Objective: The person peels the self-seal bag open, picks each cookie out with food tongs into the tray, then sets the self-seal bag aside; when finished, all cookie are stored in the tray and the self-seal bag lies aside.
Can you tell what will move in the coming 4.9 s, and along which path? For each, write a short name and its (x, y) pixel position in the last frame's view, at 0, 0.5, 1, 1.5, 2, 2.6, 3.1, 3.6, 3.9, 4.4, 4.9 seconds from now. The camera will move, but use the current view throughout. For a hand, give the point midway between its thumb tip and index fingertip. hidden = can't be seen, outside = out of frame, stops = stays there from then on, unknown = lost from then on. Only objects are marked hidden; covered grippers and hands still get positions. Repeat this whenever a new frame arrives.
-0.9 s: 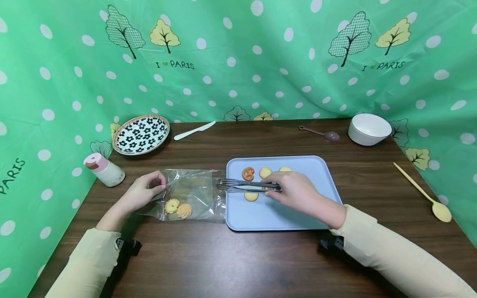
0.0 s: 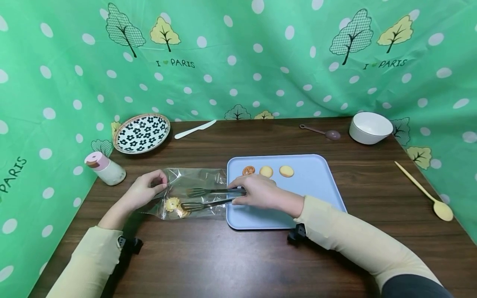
metal food tongs: (215, 197) (214, 195) (210, 197) (231, 189) (282, 186) (323, 191) (313, 185) (262, 187) (241, 186) (206, 193) (198, 199)
orange swirl cookie: (183, 210) (186, 203) (187, 203) (204, 194) (250, 184) (289, 186) stops
right hand: (237, 196) (236, 194) (232, 195) (252, 189) (304, 190) (344, 198) (334, 191) (284, 189) (260, 187) (228, 192) (219, 194)

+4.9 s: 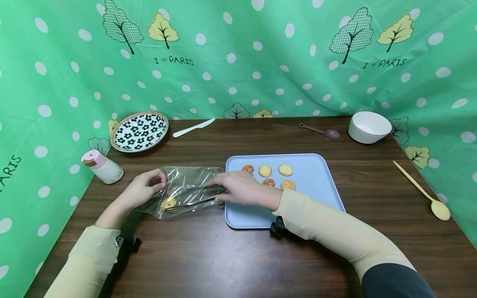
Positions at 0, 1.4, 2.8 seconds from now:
metal food tongs: (197, 198) (218, 188) (293, 199)
yellow flower-shaped cookie: (169, 204) (195, 193) (252, 211)
right hand: (217, 193) (241, 187) (316, 203)

